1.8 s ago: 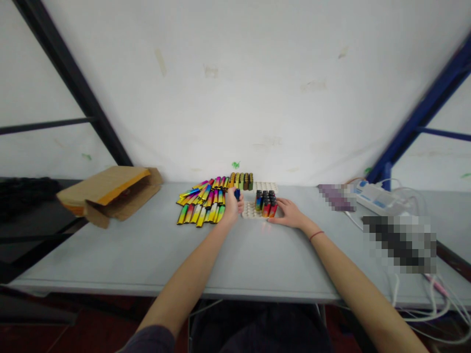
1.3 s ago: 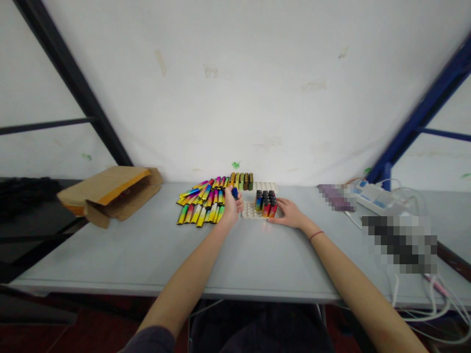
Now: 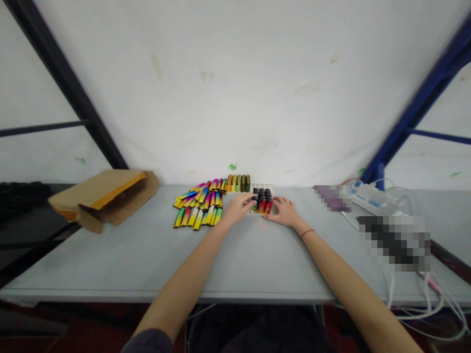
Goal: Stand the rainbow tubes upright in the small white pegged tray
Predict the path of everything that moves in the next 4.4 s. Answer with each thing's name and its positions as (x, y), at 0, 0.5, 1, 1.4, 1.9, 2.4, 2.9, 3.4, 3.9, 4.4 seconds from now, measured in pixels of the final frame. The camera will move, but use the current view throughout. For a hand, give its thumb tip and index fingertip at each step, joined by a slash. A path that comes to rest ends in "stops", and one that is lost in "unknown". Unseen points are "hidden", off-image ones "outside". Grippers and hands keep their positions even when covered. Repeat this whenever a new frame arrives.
silver and gold rainbow tube: (210, 216) (210, 216) (214, 207) (217, 200) (231, 195) (234, 198) (233, 198) (232, 198) (232, 198) (241, 202)

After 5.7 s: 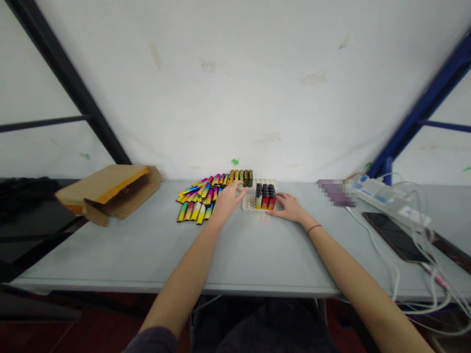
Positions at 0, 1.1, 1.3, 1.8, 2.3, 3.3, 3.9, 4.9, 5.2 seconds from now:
magenta and gold rainbow tube: (210, 195) (219, 187) (221, 186) (232, 190) (235, 193) (233, 193) (240, 194) (255, 194) (255, 194)

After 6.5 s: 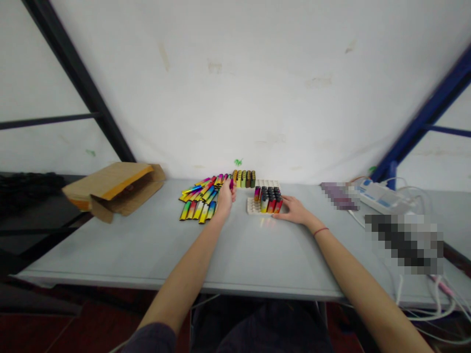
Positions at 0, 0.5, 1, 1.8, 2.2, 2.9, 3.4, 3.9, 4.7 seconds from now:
magenta and gold rainbow tube: (231, 184) (233, 190) (232, 190) (252, 195) (257, 197) stops
blue and gold rainbow tube: hidden hidden hidden hidden hidden hidden (222, 190) (234, 183) (236, 191)
left hand: (229, 176)/(234, 187) (229, 180)/(232, 193) (228, 181)/(232, 193) (255, 194)/(256, 190) (258, 197)/(260, 189) (229, 188)/(223, 184) (223, 192)/(222, 189) (240, 181)/(236, 183) (233, 182)/(236, 193)

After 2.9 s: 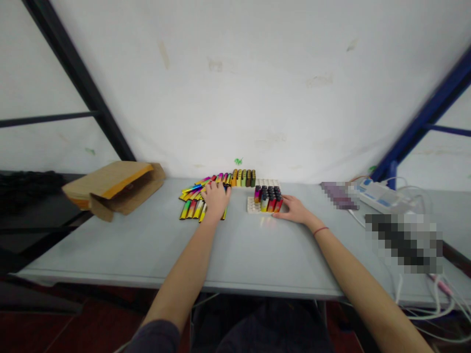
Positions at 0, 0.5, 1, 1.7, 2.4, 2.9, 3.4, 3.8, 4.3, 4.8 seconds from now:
blue and gold rainbow tube: hidden (222, 189) (234, 183) (236, 190) (240, 193) (250, 194) (257, 197) stops
left hand: (229, 188)/(223, 184) (223, 191)/(222, 188) (240, 181)/(236, 182) (233, 181)/(236, 192) (239, 184)/(242, 194) (254, 193)/(255, 189) (258, 199)/(260, 191) (251, 190)/(253, 181) (213, 188)/(213, 189) (240, 177)/(243, 184)

